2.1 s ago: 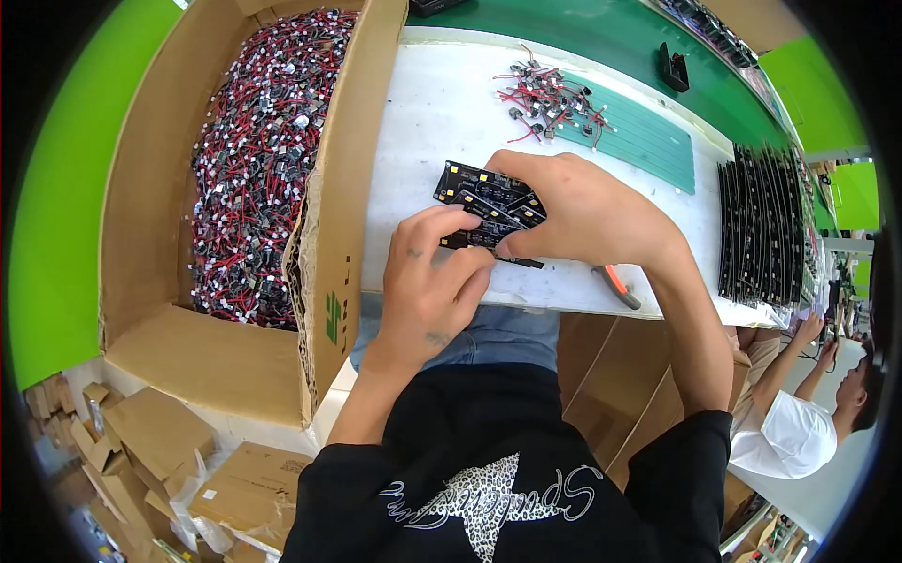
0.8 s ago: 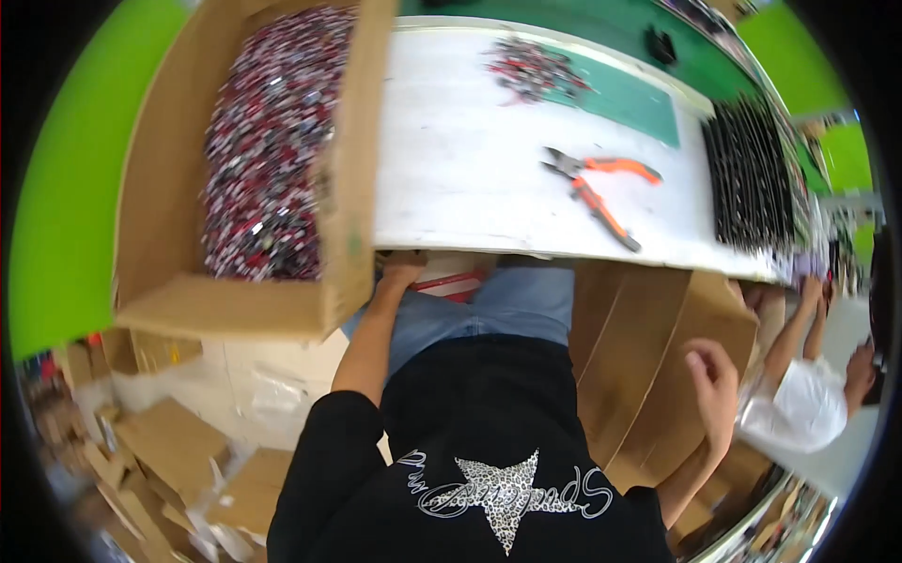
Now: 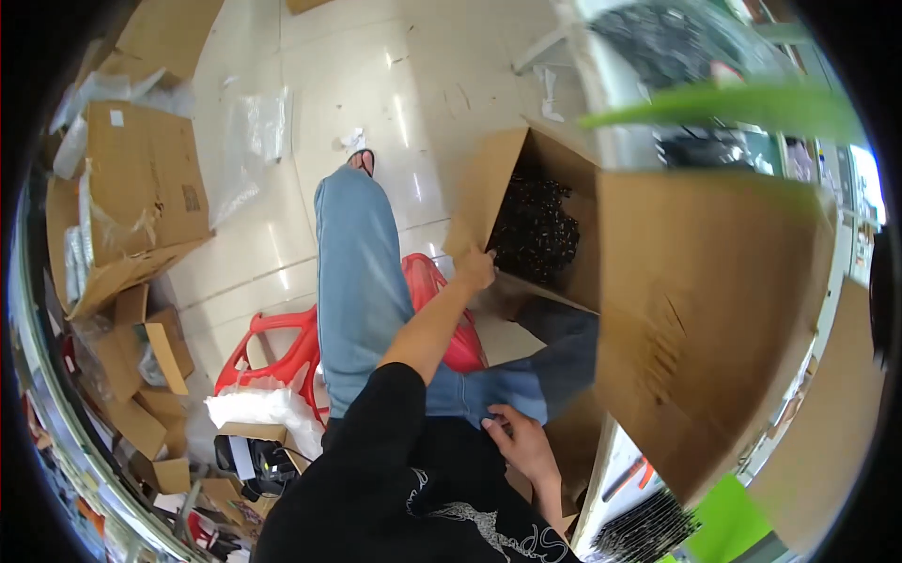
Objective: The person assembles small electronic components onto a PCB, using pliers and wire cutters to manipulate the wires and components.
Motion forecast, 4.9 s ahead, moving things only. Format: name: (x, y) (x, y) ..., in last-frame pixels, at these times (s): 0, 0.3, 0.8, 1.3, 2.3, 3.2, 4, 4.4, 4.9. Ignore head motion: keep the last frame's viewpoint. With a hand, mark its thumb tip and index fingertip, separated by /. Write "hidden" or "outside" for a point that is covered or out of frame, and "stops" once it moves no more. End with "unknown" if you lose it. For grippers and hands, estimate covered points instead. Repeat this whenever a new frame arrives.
open cardboard box of circuit boards: (536, 222) (543, 225) (461, 177) (444, 195) stops
large bunch of black circuit boards: hidden hidden hidden (455, 206) (443, 211) (439, 211) (438, 219) (442, 214) (440, 225)
left hand: (488, 269)/(486, 255) (492, 263)/(486, 264) (382, 191)/(383, 185) (437, 211)/(410, 184) (406, 190)/(391, 186) (413, 204)/(405, 204) (426, 216)/(417, 218) (431, 205)/(419, 205) (431, 214)/(421, 214)
right hand: (484, 425)/(491, 413) (470, 372)/(477, 363) (458, 248)/(460, 251) (502, 216)/(520, 213) (489, 218)/(501, 217) (477, 205)/(474, 218) (462, 221)/(471, 221) (457, 216)/(470, 221) (454, 219)/(459, 228)

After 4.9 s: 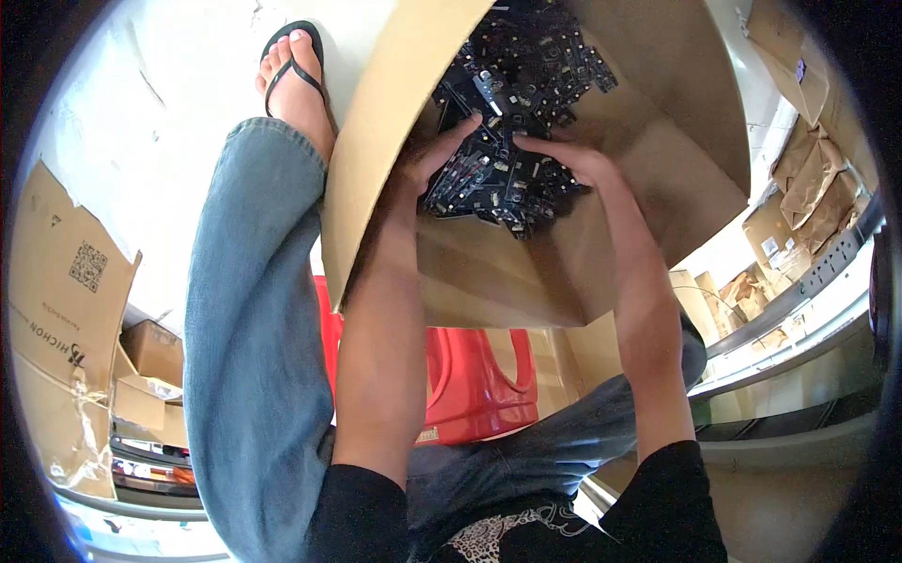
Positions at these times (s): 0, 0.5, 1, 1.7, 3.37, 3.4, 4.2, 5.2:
large bunch of black circuit boards: (498, 166) (522, 167) (561, 149) (648, 333) (654, 533) (657, 526) (663, 500) (664, 488)
black circuit board: hidden hidden hidden hidden hidden hidden (695, 485) (707, 405)
left hand: (477, 131)/(455, 114) (495, 122)/(495, 131) (551, 134)/(543, 135) (612, 249)/(643, 249) (655, 510)/(659, 503) (661, 504)/(662, 497) (665, 497)/(688, 471) (630, 482)/(657, 478)
right hand: (519, 145)/(518, 140) (544, 126)/(531, 136) (569, 151)/(565, 142) (639, 329)/(682, 268) (641, 530)/(661, 524) (647, 524)/(665, 515) (658, 487)/(667, 485) (705, 411)/(706, 409)

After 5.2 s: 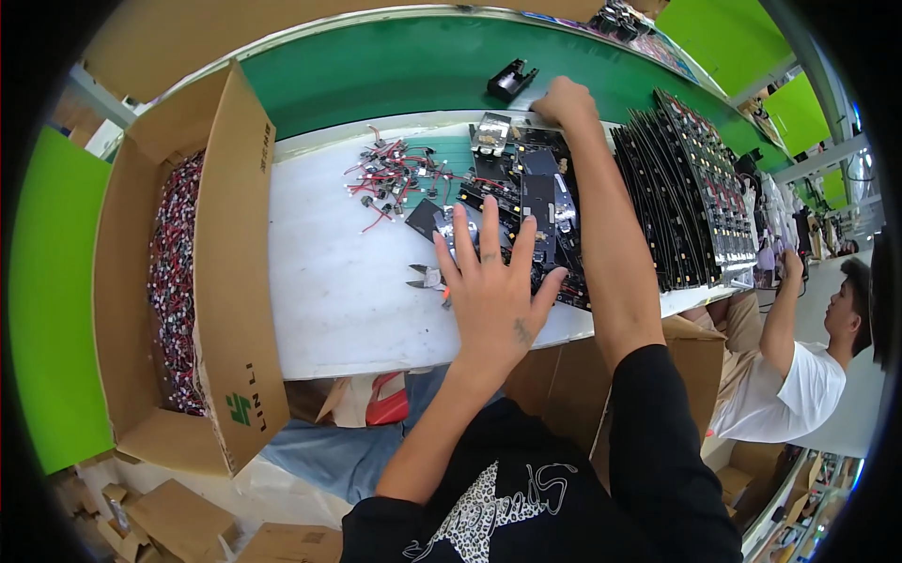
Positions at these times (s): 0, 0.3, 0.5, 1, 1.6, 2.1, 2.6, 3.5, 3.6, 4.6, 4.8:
large bunch of black circuit boards: (524, 208) (518, 219) (518, 219) (518, 219) (518, 219) (518, 219) (518, 219) (536, 219) (537, 219) (550, 219) (550, 219)
black circuit board: (533, 103) (535, 101) (538, 101) (536, 114) (512, 104) (510, 116) (542, 156) hidden hidden hidden hidden
stack of black circuit board panels: (681, 197) (681, 197) (681, 197) (681, 197) (681, 197) (683, 202) (687, 206) (692, 215) (692, 217) (698, 208) (701, 203)
left hand: (557, 273)/(528, 222) (566, 281)/(531, 225) (579, 298)/(541, 229) (567, 294)/(536, 231) (551, 299)/(528, 238) (720, 307)/(736, 240) (721, 293)/(718, 199) (716, 267)/(705, 166) (716, 266)/(704, 166) (686, 132)/(628, 89) (675, 108)/(638, 87)
right hand: (538, 102)/(554, 91) (556, 89)/(564, 83) (532, 102)/(555, 99) (529, 101)/(551, 99) (546, 119)/(537, 105) (544, 146)/(535, 124) (573, 196)/(566, 174) (521, 289)/(538, 221) (523, 294)/(538, 226) (733, 295)/(733, 235) (725, 285)/(719, 236)

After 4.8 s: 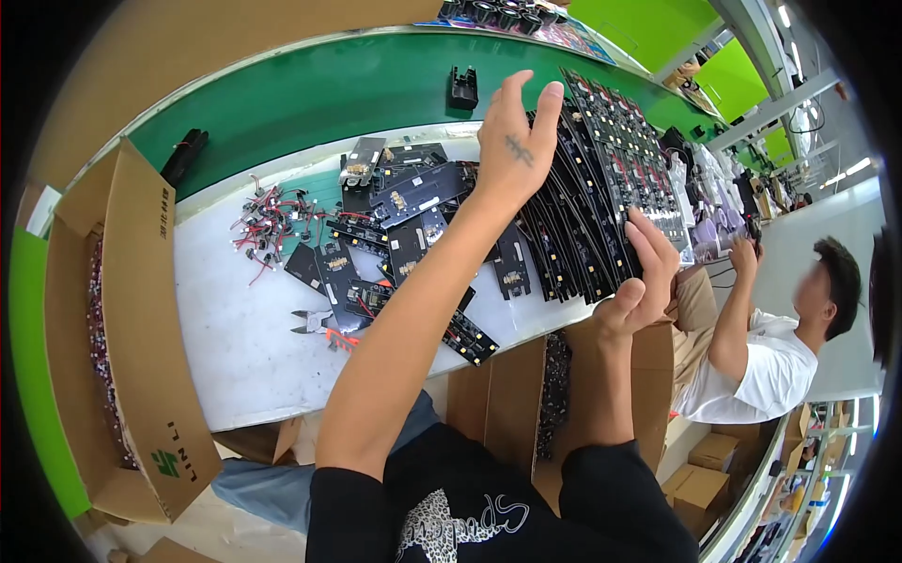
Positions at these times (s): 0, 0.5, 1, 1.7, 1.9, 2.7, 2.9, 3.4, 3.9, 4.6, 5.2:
large bunch of black circuit boards: (402, 239) (402, 239) (378, 242) (391, 219) (382, 254) (382, 254) (382, 254) (402, 226) (399, 235) (410, 227) (410, 227)
stack of black circuit board panels: (599, 190) (579, 180) (589, 187) stops
orange-handled wire cutters: (334, 331) (334, 331) (351, 338) (309, 365) (290, 368) (279, 367) stops
pile of small red-wired components: (276, 222) (276, 222) (276, 222) (276, 222) (276, 222) (276, 222) (276, 222) (276, 222) (260, 214) (246, 246) (246, 246)
pair of black circuit boards: hidden (301, 275) (301, 275) (301, 275) (301, 275) (287, 266) (276, 261) (406, 233) hidden hidden hidden
black circuit board: (364, 158) (364, 158) (364, 158) (364, 158) (364, 158) (380, 119) (393, 87) hidden hidden hidden hidden
single small wired component: hidden hidden hidden hidden hidden hidden hidden hidden hidden (266, 174) (240, 175)
left hand: (558, 90)/(521, 77) (469, 112)/(439, 83) (355, 355)/(337, 310) (300, 394)/(291, 358) (274, 390)/(269, 359) (313, 283)/(282, 242) (306, 276)/(276, 236) (424, 245)/(407, 208) (319, 216)/(316, 209) (265, 184)/(261, 177) (233, 186)/(238, 168)
right hand: (637, 279)/(629, 222) (624, 260)/(641, 209) (395, 323)/(380, 282) (397, 266)/(387, 240) (377, 253)/(375, 215) (382, 120)/(387, 106) (403, 87)/(410, 66) (483, 184)/(484, 155) (446, 236)/(440, 200) (425, 290)/(416, 261) (423, 291)/(417, 263)

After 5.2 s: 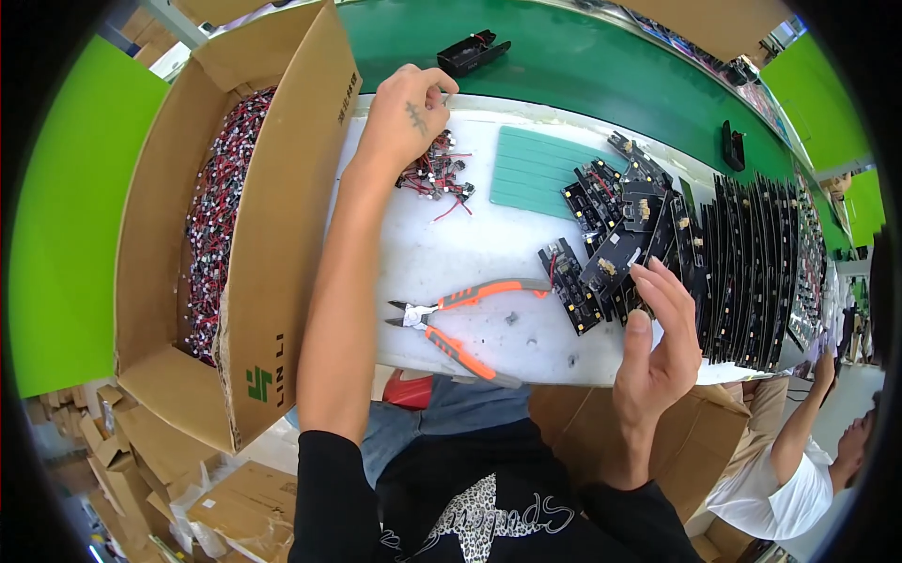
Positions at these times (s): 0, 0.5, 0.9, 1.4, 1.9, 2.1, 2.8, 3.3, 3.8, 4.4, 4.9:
open cardboard box of circuit boards: (334, 368) (334, 368) (334, 368) (334, 368) (334, 368) (334, 368) (334, 368) (334, 368) (334, 368) (351, 298) (337, 311)
left hand: (437, 104)/(448, 89) (443, 104)/(445, 88) (500, 206)/(460, 137) (466, 186)/(458, 151) (480, 172)/(459, 120) (544, 261)/(537, 210) (548, 284)/(577, 231) (449, 426)/(446, 418) (324, 388)/(325, 379) (343, 403)/(335, 383) (332, 411)/(329, 380)
right hand: (631, 308)/(640, 281) (639, 311)/(644, 284) (630, 316)/(633, 286) (640, 331)/(638, 301) (610, 314)/(639, 280) (587, 317)/(658, 249) (586, 293)/(641, 241) (461, 430)/(457, 421) (349, 370)/(344, 353) (408, 315)/(411, 271) (415, 311)/(403, 270)

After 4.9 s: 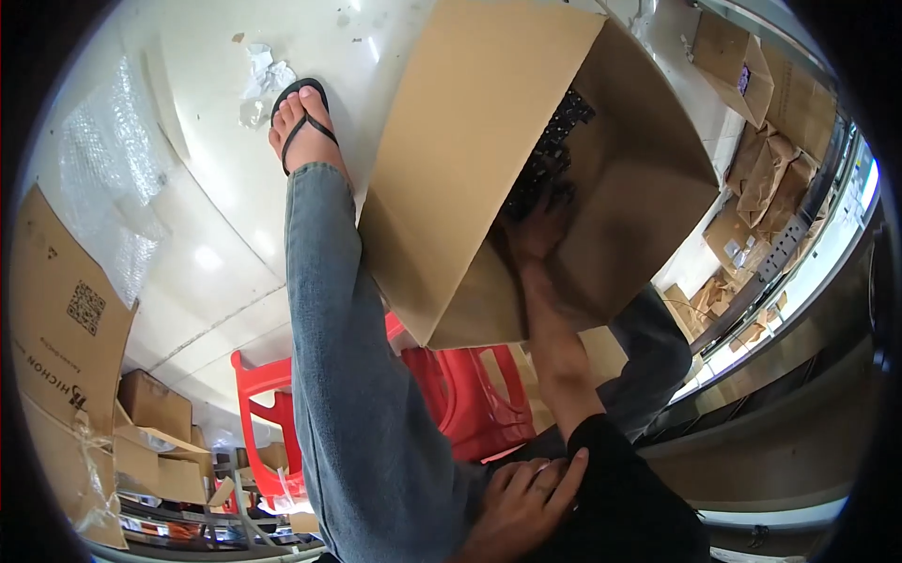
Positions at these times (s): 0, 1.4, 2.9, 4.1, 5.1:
left hand: (559, 499)/(576, 454) (578, 508)/(598, 467) (587, 502)/(603, 458) (589, 496)/(604, 454) (594, 484)/(607, 443)
right hand: (493, 211)/(551, 183) (531, 201)/(571, 156) (526, 255)/(521, 210) (504, 252)/(503, 239) (502, 262)/(495, 239)

